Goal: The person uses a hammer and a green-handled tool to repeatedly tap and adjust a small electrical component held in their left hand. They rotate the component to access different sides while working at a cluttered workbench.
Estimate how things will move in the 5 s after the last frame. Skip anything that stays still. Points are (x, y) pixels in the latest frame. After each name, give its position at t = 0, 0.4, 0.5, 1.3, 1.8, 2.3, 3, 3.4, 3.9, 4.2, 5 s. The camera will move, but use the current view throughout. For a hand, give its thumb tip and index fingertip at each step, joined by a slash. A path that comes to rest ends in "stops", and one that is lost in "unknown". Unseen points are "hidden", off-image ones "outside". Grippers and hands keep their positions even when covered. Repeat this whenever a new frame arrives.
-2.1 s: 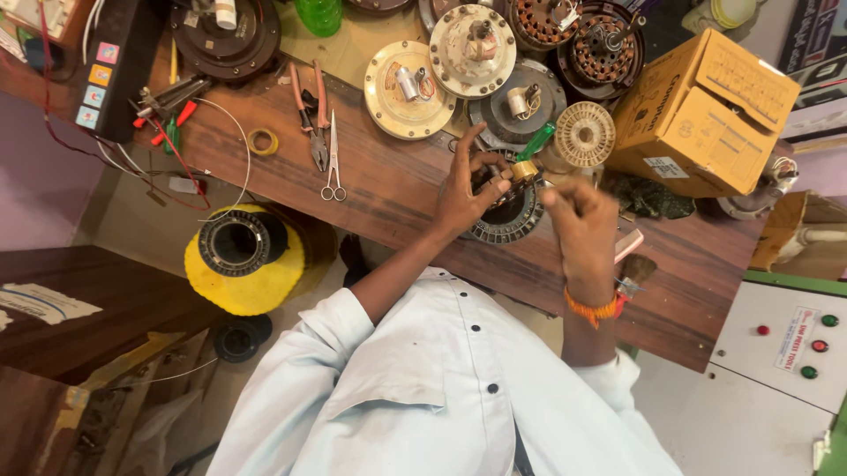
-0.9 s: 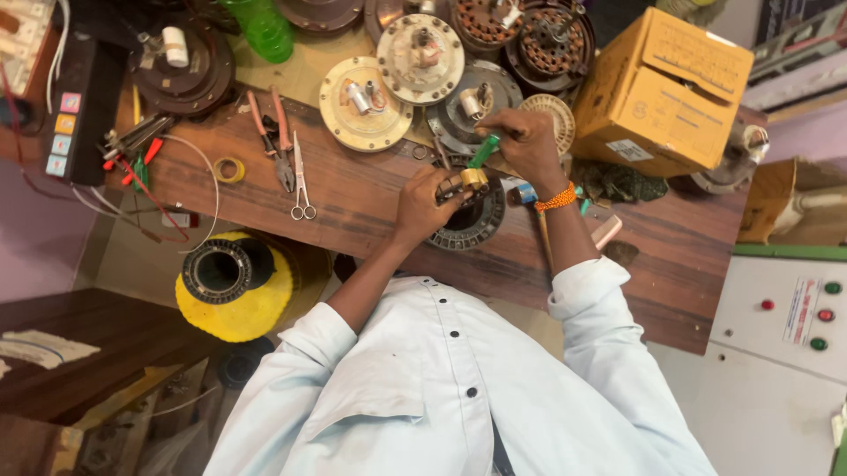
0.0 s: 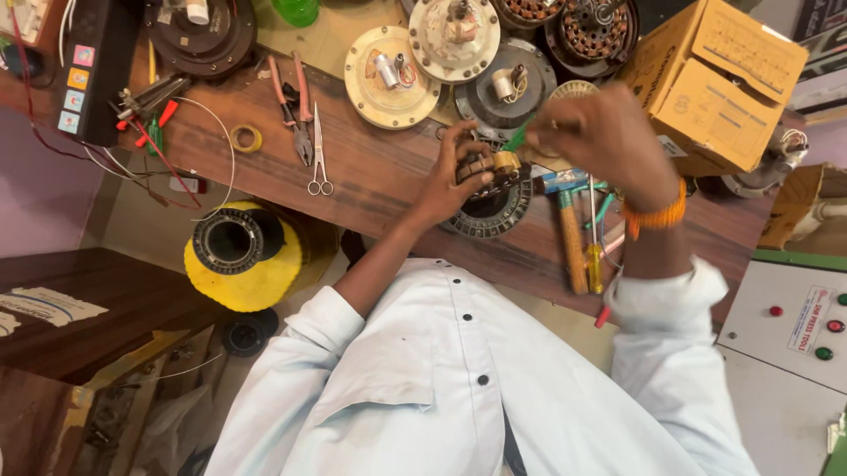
fan motor stator with copper windings: (492, 173) (497, 175) (494, 174) (493, 166) (495, 160) (497, 164) (488, 164) (487, 163) (490, 155) (494, 152) (497, 159)
green-handled screwdriver: (517, 138) (529, 136) (525, 138) (511, 128) (516, 122) (521, 124) (511, 126) (510, 123) (510, 114) (508, 113) (517, 119)
left hand: (491, 178)/(473, 125) (495, 179)/(490, 144) (498, 185)/(487, 146) (496, 175)/(480, 158) (500, 177)/(471, 124) (498, 173)/(475, 134) (498, 176)/(476, 141) (492, 171)/(471, 132) (494, 167)/(461, 126) (489, 180)/(462, 113) (491, 164)/(470, 110)
right hand: (528, 127)/(535, 137) (507, 227)/(507, 226) (495, 238)/(497, 242) (488, 121)/(491, 117) (504, 88)/(496, 83) (523, 162)/(535, 162) (505, 233)/(506, 232) (557, 177)/(562, 177) (471, 115)/(469, 107) (462, 114)/(460, 110) (545, 162)/(543, 153)

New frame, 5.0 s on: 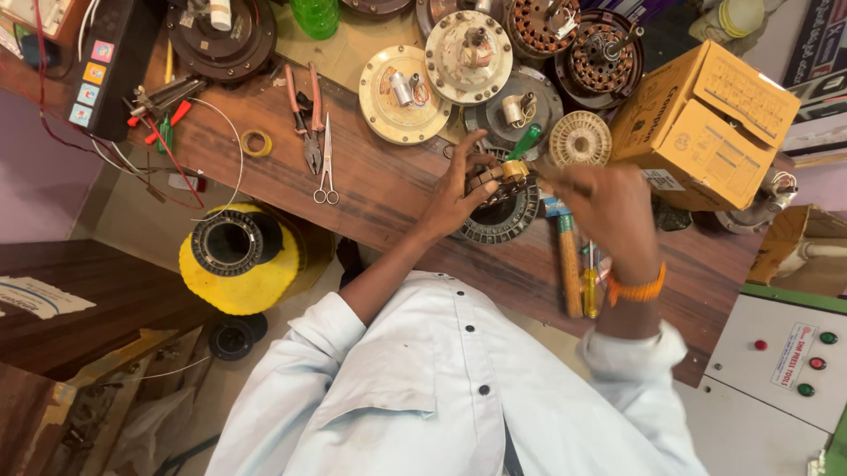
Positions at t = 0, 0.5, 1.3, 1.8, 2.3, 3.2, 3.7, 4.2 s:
fan motor stator with copper windings: (503, 180) (495, 181) (469, 186) (474, 189) (487, 187) (498, 201) (507, 204) (497, 204)
green-handled screwdriver: (525, 143) (513, 144) (486, 152) (496, 159) (510, 155) (521, 164) (532, 169) (516, 169)
left hand: (497, 184)/(480, 131) (486, 184)/(488, 161) (474, 196)/(472, 176) (479, 200)/(474, 179) (488, 198)/(477, 166) (495, 197)/(496, 163) (507, 202)/(505, 156) (494, 202)/(496, 167)
right hand: (550, 186)/(549, 177) (490, 253)/(491, 250) (465, 221)/(462, 216) (517, 178)/(517, 175) (484, 159)/(484, 156) (519, 127)/(520, 118) (543, 217)/(545, 217) (512, 262)/(514, 269)

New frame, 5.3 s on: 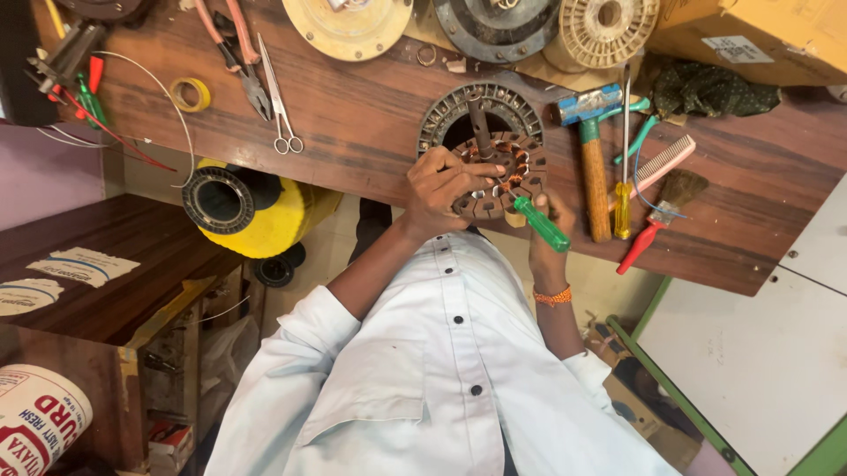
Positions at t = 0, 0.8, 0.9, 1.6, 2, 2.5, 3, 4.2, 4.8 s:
fan motor stator with copper windings: (498, 178) (499, 125) (503, 124) (523, 171) (518, 169) (475, 124) (440, 172) (512, 161) (535, 129)
green-handled screwdriver: (540, 222) (532, 79) (538, 76) (580, 201) (577, 169) (495, 82) (440, 187) (571, 205) (624, 159)
left hand: (490, 195)/(483, 186) (504, 142)/(486, 114) (506, 144)/(490, 113) (506, 184)/(510, 174) (520, 178)/(517, 153) (489, 142)/(469, 118) (439, 170)/(424, 167) (507, 174)/(516, 161) (555, 154)/(547, 128)
right hand: (535, 196)/(527, 200) (556, 207)/(548, 213) (575, 201)/(560, 209) (531, 240)/(516, 252) (520, 230)/(517, 221) (639, 154)/(631, 150) (660, 189)/(651, 188) (615, 161)/(613, 152) (365, 44)/(348, 31)

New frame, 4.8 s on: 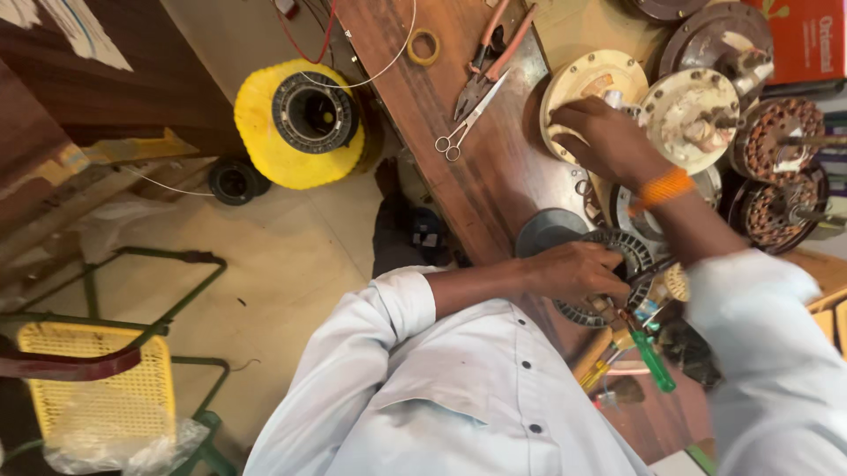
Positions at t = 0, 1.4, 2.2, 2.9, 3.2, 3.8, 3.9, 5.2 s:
fan motor stator with copper windings: (605, 291) (565, 316) (570, 317) (570, 317) (571, 316) (579, 254) (577, 252) (591, 230)
green-handled screwdriver: (651, 358) (578, 386) (592, 395) (593, 391) (589, 386) (621, 246) (615, 244) (637, 211)
steel scissors: (471, 118) (726, 328) (672, 292) (668, 301) (699, 295) (608, 299) (621, 297) hidden
left hand: (604, 316)/(616, 298) (563, 312)/(567, 312) (572, 318)/(573, 315) (573, 310)/(575, 312) (567, 310)/(588, 310) (576, 265)/(567, 246) (575, 261)/(561, 244) (593, 241)/(581, 220)
right hand: (558, 142)/(553, 123) (644, 342)/(652, 346) (602, 326)/(615, 308) (595, 340)/(604, 325) (621, 317)/(637, 313) (592, 321)/(595, 318) (605, 316)/(607, 310) (621, 204)/(612, 203)

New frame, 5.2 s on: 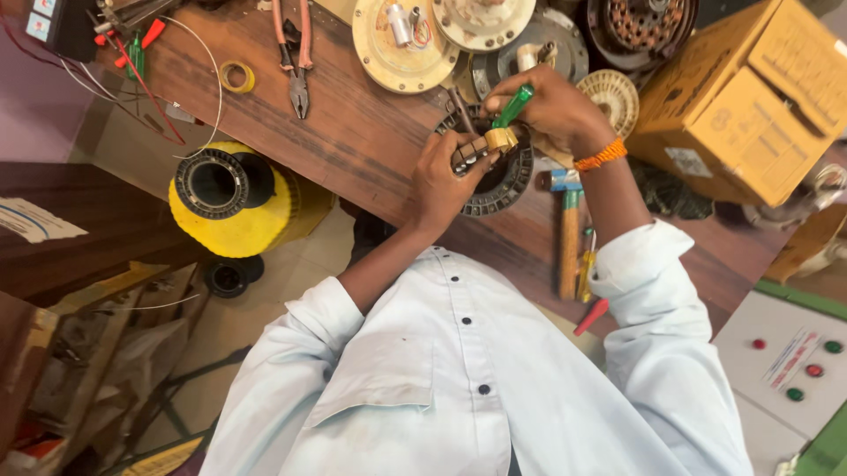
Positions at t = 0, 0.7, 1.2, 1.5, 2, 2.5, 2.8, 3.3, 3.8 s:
fan motor stator with copper windings: (486, 148) (488, 184) (480, 198) (488, 205) (491, 205) (490, 200) (492, 205) (495, 205) (498, 210)
green-handled screwdriver: (513, 106) (534, 162) (530, 188) (546, 196) (541, 199) (539, 192) (542, 197) (549, 197) (553, 206)
left hand: (495, 157)/(471, 145) (484, 198)/(484, 163) (473, 218)/(479, 123) (484, 210)/(507, 131) (483, 212)/(505, 142) (482, 199)/(496, 118) (489, 202)/(509, 130) (491, 200)/(508, 134) (495, 207)/(514, 151)
right hand: (498, 108)/(493, 113) (523, 171)/(508, 167) (510, 126)/(505, 134) (526, 137)/(526, 140) (578, 191)/(574, 196) (548, 162)/(548, 174) (552, 203)/(555, 198) (538, 221)/(536, 223) (536, 263)/(529, 267)

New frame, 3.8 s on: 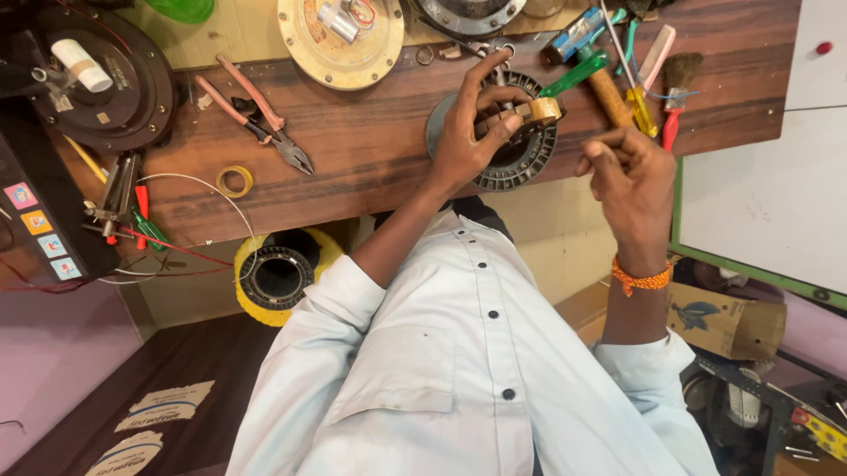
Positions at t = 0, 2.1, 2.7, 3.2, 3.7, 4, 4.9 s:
fan motor stator with copper windings: (523, 119) hidden hidden (365, 44) (396, 31) (395, 48) (477, 122)
green-handled screwdriver: (573, 77) hidden hidden hidden outside outside (516, 74)
right hand: (590, 140)/(586, 148) (474, 300)/(470, 295) (491, 331)/(486, 323) (526, 316)/(519, 315) (480, 351)/(473, 343) (523, 329)/(520, 326) (511, 164)/(506, 168)

